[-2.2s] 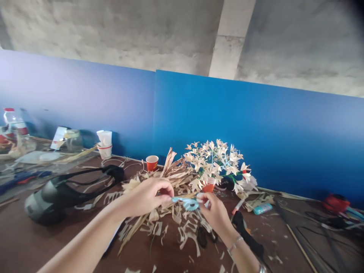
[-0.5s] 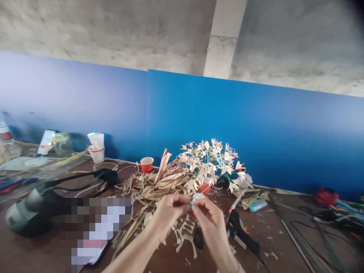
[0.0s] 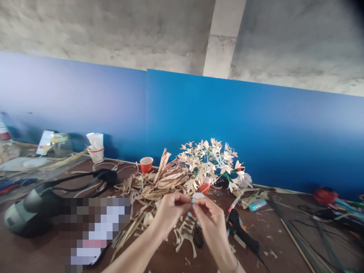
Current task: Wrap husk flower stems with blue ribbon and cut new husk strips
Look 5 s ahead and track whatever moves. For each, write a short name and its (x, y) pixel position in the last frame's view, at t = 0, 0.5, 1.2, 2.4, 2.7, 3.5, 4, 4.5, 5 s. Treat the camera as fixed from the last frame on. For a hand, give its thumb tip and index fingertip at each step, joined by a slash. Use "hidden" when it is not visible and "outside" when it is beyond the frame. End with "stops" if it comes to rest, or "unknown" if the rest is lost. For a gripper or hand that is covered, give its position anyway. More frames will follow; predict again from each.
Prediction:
husk flower sprig with blue stems: (190, 205) (183, 214) (170, 230) (164, 237) (165, 250) (174, 250) (179, 249) (186, 247) (189, 243)
light blue ribbon: (192, 202) (191, 215) (193, 208) (186, 208) (184, 210) (185, 210) (185, 210) (186, 210) (187, 208)
black-handled scissors: (197, 235) (197, 235) (197, 235) (202, 229) (208, 228) (216, 240) (197, 247) (194, 233) (196, 230)
left hand: (196, 204)/(193, 205) (191, 203)/(193, 207) (194, 207)/(192, 213) (174, 201)/(171, 205) (171, 209)/(169, 213) (172, 214)/(171, 215) (172, 215)/(171, 216) (178, 216)/(175, 213) (181, 213)/(178, 211)
right hand: (194, 204)/(193, 208) (196, 199)/(192, 204) (198, 199)/(194, 204) (211, 235)/(204, 221) (216, 233)/(207, 218) (211, 246)/(204, 231) (192, 251)/(188, 236) (191, 244)/(183, 226) (191, 237)/(184, 222)

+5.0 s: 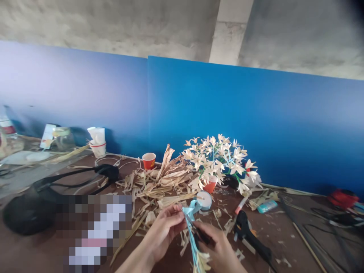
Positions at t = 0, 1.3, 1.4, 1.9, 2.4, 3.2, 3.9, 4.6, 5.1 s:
husk flower sprig with blue stems: (195, 249) (199, 252) (200, 253) (203, 255) (202, 258) (198, 256) (199, 257) stops
left hand: (185, 215)/(182, 212) (185, 218)/(186, 205) (185, 219)/(188, 206) (188, 220)/(187, 223) (188, 220)/(184, 224) (187, 219)/(183, 223) (188, 220)/(184, 224) stops
right hand: (196, 242)/(189, 225) (200, 243)/(193, 230) (201, 244)/(195, 231) (205, 243)/(197, 234) (204, 249)/(194, 236) (203, 247)/(195, 235) (202, 248)/(194, 237) (201, 243)/(194, 235) (199, 245)/(194, 237)

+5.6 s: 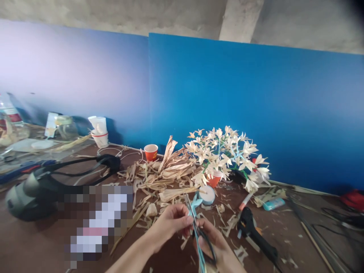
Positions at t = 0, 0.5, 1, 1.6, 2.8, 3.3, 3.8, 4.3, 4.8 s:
husk flower sprig with blue stems: (201, 258) (203, 257) (202, 257) (202, 257) (198, 254) (199, 255) (199, 253) (202, 258) (189, 245)
light blue ribbon: (196, 205) (195, 204) (195, 204) (195, 204) (195, 202) (200, 213) (199, 209) (199, 209) (192, 214)
black-handled scissors: (198, 231) (198, 231) (199, 230) (199, 230) (198, 230) (199, 232) (199, 231) (199, 231) (208, 224)
left hand: (193, 218)/(188, 222) (194, 218)/(187, 222) (194, 217)/(187, 222) (193, 216)/(186, 223) (192, 212)/(186, 215) (189, 212)/(185, 216) (189, 212)/(185, 216) (190, 214)/(186, 218) (183, 202)/(177, 209)

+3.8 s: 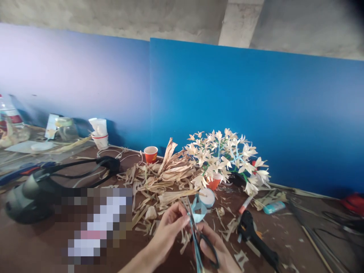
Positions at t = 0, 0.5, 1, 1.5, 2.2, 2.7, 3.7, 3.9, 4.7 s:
husk flower sprig with blue stems: (198, 258) (202, 262) (188, 249) (192, 255) (162, 178) (173, 153) (202, 167) (204, 166) (207, 170)
light blue ribbon: (198, 212) (199, 213) (191, 217) stops
black-handled scissors: (199, 235) (199, 234) (208, 228) (209, 226) (203, 233) stops
left hand: (189, 215)/(185, 219) (190, 217)/(186, 222) (183, 205)/(177, 212) (181, 207)/(179, 208) (183, 198)/(183, 194) (184, 180)/(184, 187) (201, 168)/(196, 172) stops

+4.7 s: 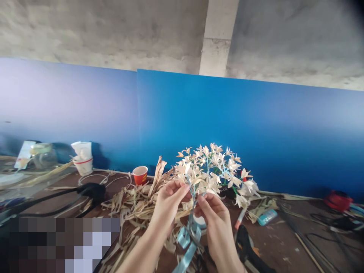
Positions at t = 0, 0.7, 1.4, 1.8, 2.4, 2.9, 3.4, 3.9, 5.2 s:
husk flower sprig with blue stems: (196, 187) (199, 186) (199, 187) (201, 189) (192, 194) (190, 197) (193, 194) (194, 193) (197, 202)
left hand: (189, 184)/(186, 192) (196, 190)/(192, 196) (197, 192)/(192, 198) (201, 195)/(199, 199) (191, 193)/(188, 193) (193, 197)/(189, 195) (190, 192)/(189, 187) (191, 192)/(192, 188) (199, 201)/(197, 202)
right hand: (199, 196)/(200, 201) (202, 197)/(203, 199) (197, 199)/(199, 202) (204, 199)/(207, 200) (193, 204)/(198, 214) (191, 206)/(197, 215) (194, 204)/(196, 211) (195, 203)/(198, 208) (198, 204)/(201, 200)

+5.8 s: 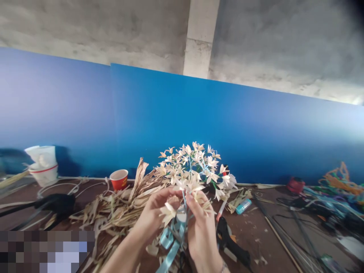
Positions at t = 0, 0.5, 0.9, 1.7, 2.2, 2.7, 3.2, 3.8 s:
husk flower sprig with blue stems: (184, 199) (183, 191) (177, 187) (177, 185) (179, 186) (173, 186) (176, 188) (183, 193)
left hand: (181, 205)/(181, 196) (183, 197)/(178, 197) (173, 190)/(171, 191) (177, 191)/(174, 191) (177, 191)/(178, 193) (168, 185)/(167, 188) (174, 192)/(172, 192) (186, 197)/(182, 201)
right hand: (188, 197)/(190, 196) (187, 196)/(190, 195) (184, 197)/(187, 199) (178, 198)/(181, 199) (180, 199)/(181, 201) (169, 206)/(170, 210) (183, 204)/(179, 197) (188, 199)/(185, 203)

